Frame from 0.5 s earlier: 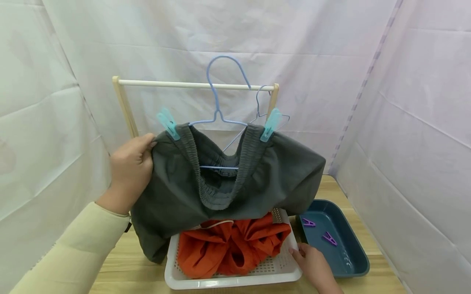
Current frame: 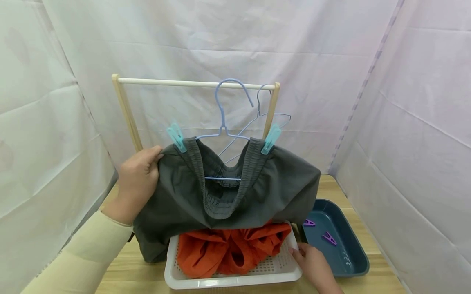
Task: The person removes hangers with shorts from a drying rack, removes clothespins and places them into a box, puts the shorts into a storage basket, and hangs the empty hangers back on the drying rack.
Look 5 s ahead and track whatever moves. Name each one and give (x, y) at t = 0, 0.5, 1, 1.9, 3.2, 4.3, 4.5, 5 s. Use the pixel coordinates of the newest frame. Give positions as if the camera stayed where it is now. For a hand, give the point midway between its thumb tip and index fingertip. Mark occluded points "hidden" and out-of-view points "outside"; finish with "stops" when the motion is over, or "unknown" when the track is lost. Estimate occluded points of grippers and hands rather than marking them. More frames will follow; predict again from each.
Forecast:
dark gray shorts: (223, 194) (223, 198) (225, 203) (228, 215) (229, 222) (224, 224) stops
light blue wire hanger: (223, 134) (222, 144) (225, 157) (230, 182) (232, 203) (226, 205) stops
teal clothespin: (272, 139) (264, 145) (263, 158) (265, 180) (258, 201) stops
teal clothespin: (177, 138) (178, 149) (183, 162) (191, 188) (193, 215) stops
left hand: (158, 153) (160, 163) (165, 176) (173, 201) (174, 221) (173, 228) stops
right hand: (292, 253) (292, 252) (292, 252) (293, 252) (310, 238) (273, 205) (267, 200) (260, 199)

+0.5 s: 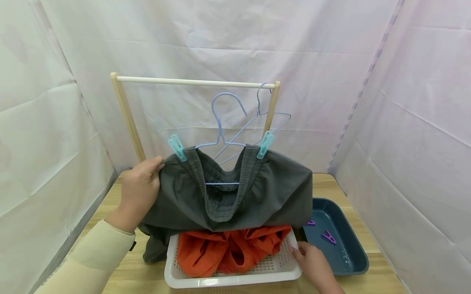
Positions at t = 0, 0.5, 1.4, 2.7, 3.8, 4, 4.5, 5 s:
dark gray shorts: (223, 198) (225, 203) (228, 215) (229, 221) (224, 223) stops
light blue wire hanger: (222, 143) (225, 156) (230, 182) (232, 202) (226, 204) stops
teal clothespin: (265, 145) (264, 158) (265, 180) (258, 200) stops
teal clothespin: (177, 148) (182, 161) (191, 188) (193, 215) stops
left hand: (159, 163) (164, 175) (172, 200) (174, 220) (173, 227) stops
right hand: (292, 251) (292, 251) (293, 251) (310, 237) (273, 204) (267, 200) (260, 198) (257, 197)

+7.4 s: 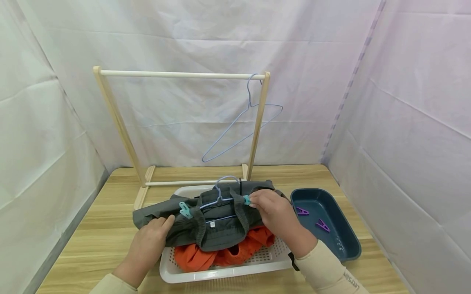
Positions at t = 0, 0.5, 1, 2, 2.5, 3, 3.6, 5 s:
teal clothespin: (247, 200) (242, 200) (254, 197) (295, 191) (305, 199) hidden hidden hidden
right hand: (250, 203) (245, 204) (260, 200) (298, 193) (307, 200) (311, 212) (319, 226) unknown

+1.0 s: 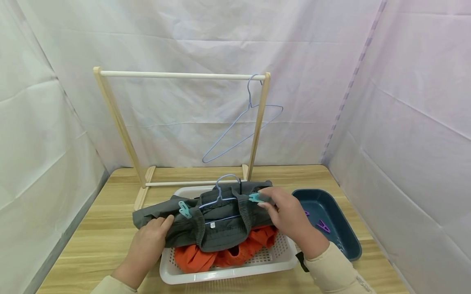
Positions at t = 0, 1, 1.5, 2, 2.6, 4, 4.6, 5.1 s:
teal clothespin: (255, 198) (296, 192) (305, 199) hidden hidden hidden hidden hidden
right hand: (260, 201) (298, 194) (307, 201) (311, 213) (320, 227) unknown

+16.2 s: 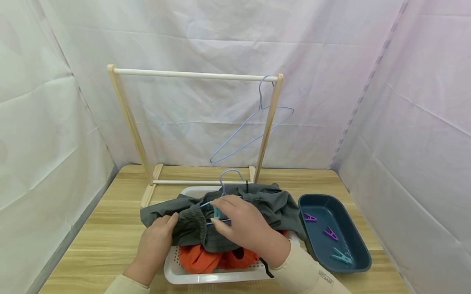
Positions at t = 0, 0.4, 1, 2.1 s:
teal clothespin: (217, 212) (230, 213) (248, 213) (302, 215)
right hand: (211, 214) (223, 215) (243, 214) (298, 217)

